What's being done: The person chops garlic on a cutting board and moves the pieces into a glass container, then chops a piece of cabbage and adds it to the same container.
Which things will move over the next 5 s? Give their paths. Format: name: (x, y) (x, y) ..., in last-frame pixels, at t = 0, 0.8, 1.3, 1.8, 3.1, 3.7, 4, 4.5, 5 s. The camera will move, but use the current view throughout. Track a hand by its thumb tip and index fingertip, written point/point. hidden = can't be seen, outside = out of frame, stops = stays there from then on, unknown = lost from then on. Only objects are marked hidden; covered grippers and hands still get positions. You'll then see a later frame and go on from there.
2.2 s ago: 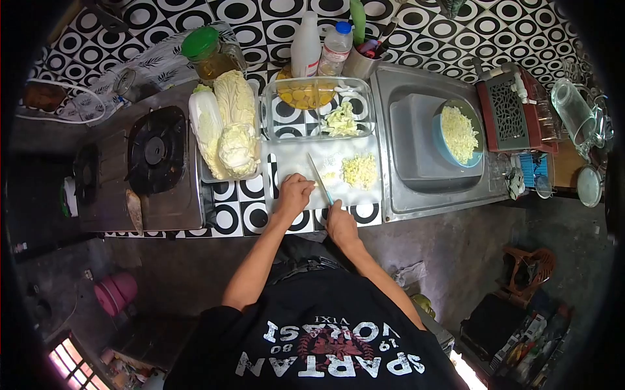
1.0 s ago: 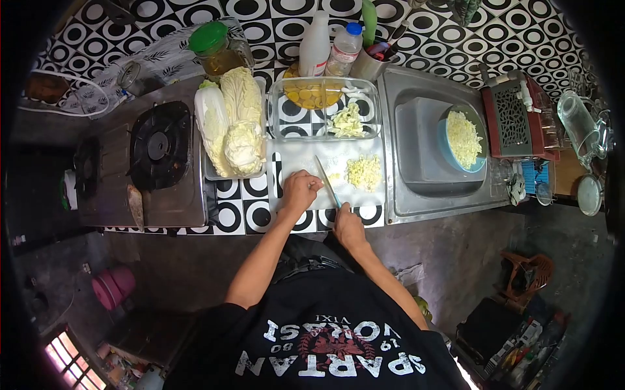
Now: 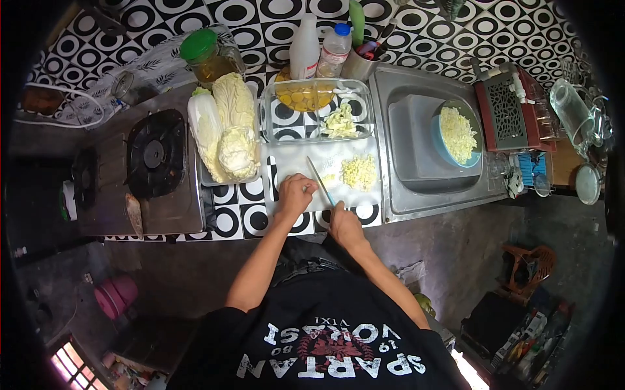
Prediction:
left hand: (315, 187)/(314, 186) (313, 188)/(315, 186) (314, 188)/(313, 186) (313, 189)/(313, 186) (313, 190)/(313, 187) (312, 190)/(312, 188) (311, 191)/(313, 188) (293, 204)/(290, 193) (272, 217)/(270, 207)

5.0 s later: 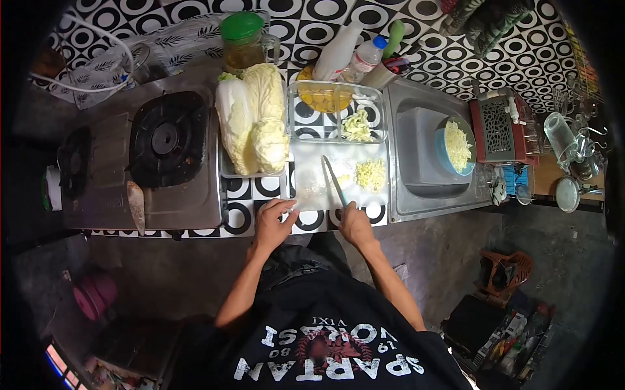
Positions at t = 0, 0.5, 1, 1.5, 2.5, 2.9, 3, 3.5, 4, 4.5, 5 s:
kitchen knife with blue handle: (337, 185) (321, 195) (354, 187) (378, 188) (406, 195) (396, 196) (387, 194) (401, 181) (400, 181) (390, 188) (391, 185)
sliced garlic clove: (344, 178) (344, 178) (360, 176) hidden hidden hidden hidden hidden hidden hidden hidden
left hand: (297, 213)/(294, 203) (267, 223)/(266, 213) (280, 222)/(277, 213) (363, 200)/(359, 190) (378, 183)/(367, 168) (358, 164)/(375, 168) (346, 171)/(373, 174) (363, 180)/(358, 181) (373, 180)/(367, 169) (359, 194)/(355, 182) (356, 190)/(355, 179)
right hand: (343, 213)/(350, 213) (322, 223)/(331, 223) (353, 211)/(358, 215) (388, 208)/(388, 211) (421, 212)/(422, 207) (410, 211)/(407, 209) (402, 209)/(400, 208) (412, 201)/(408, 202) (406, 202)/(405, 204) (388, 213)/(390, 215) (389, 210)/(389, 212)

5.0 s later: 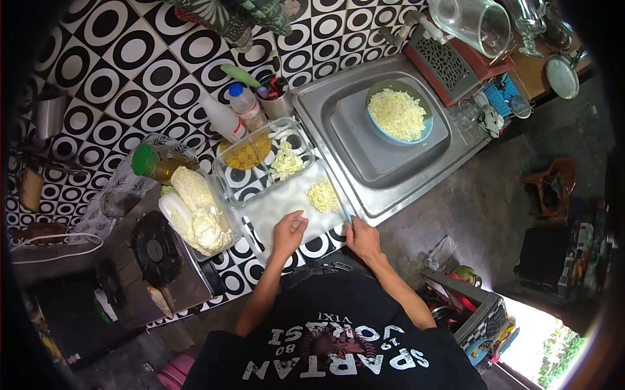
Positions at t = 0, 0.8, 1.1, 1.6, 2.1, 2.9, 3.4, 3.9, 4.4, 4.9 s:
kitchen knife with blue handle: (340, 200) (331, 200) (332, 208) (325, 208) (331, 210) (343, 206) (339, 218) (338, 214) (340, 210) (333, 223)
left hand: (305, 222)/(301, 212) (316, 222)/(309, 201) (326, 232)/(325, 201) (319, 222)/(318, 201) (295, 189)/(295, 178) (254, 176)/(248, 172) (249, 180)/(246, 176) (254, 182)/(252, 179) (250, 191)/(249, 190) (280, 207)/(276, 207)
right hand: (347, 225)/(351, 225) (343, 222)/(343, 216) (343, 223)/(341, 226) (349, 228)/(345, 215) (353, 229)/(350, 217) (362, 226)/(362, 215) (356, 235)/(355, 225) (354, 230)/(348, 217) (355, 221)/(347, 207) (349, 242)/(351, 227)

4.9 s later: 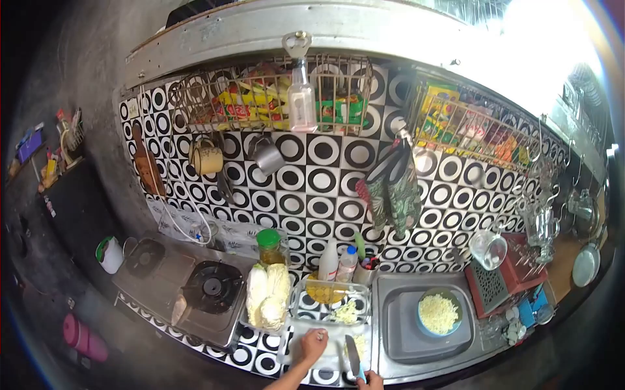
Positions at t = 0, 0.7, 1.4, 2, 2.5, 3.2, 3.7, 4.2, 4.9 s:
kitchen knife with blue handle: (355, 362) (350, 367) (340, 369) (341, 361) (339, 358) (330, 356) stops
peeled garlic clove: (319, 335) (317, 360) (325, 361) (322, 360) (327, 355) (319, 354) stops
left hand: (327, 334)/(324, 332) (322, 362)/(318, 360) (328, 361)/(321, 360) (325, 361)/(320, 358) (323, 354)/(322, 352) stops
right hand: (358, 378)/(365, 371) (342, 380)/(346, 382) (342, 383)/(347, 374) (345, 376)/(348, 367) (341, 375)/(345, 365) (335, 377)/(336, 364) stops

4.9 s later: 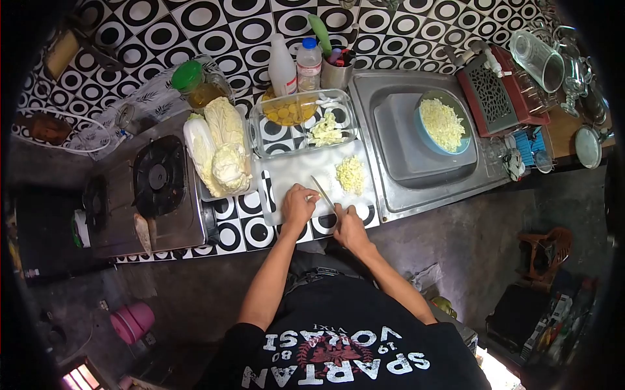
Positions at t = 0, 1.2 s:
right hand: (339, 229)/(338, 205) (332, 220)/(328, 197)

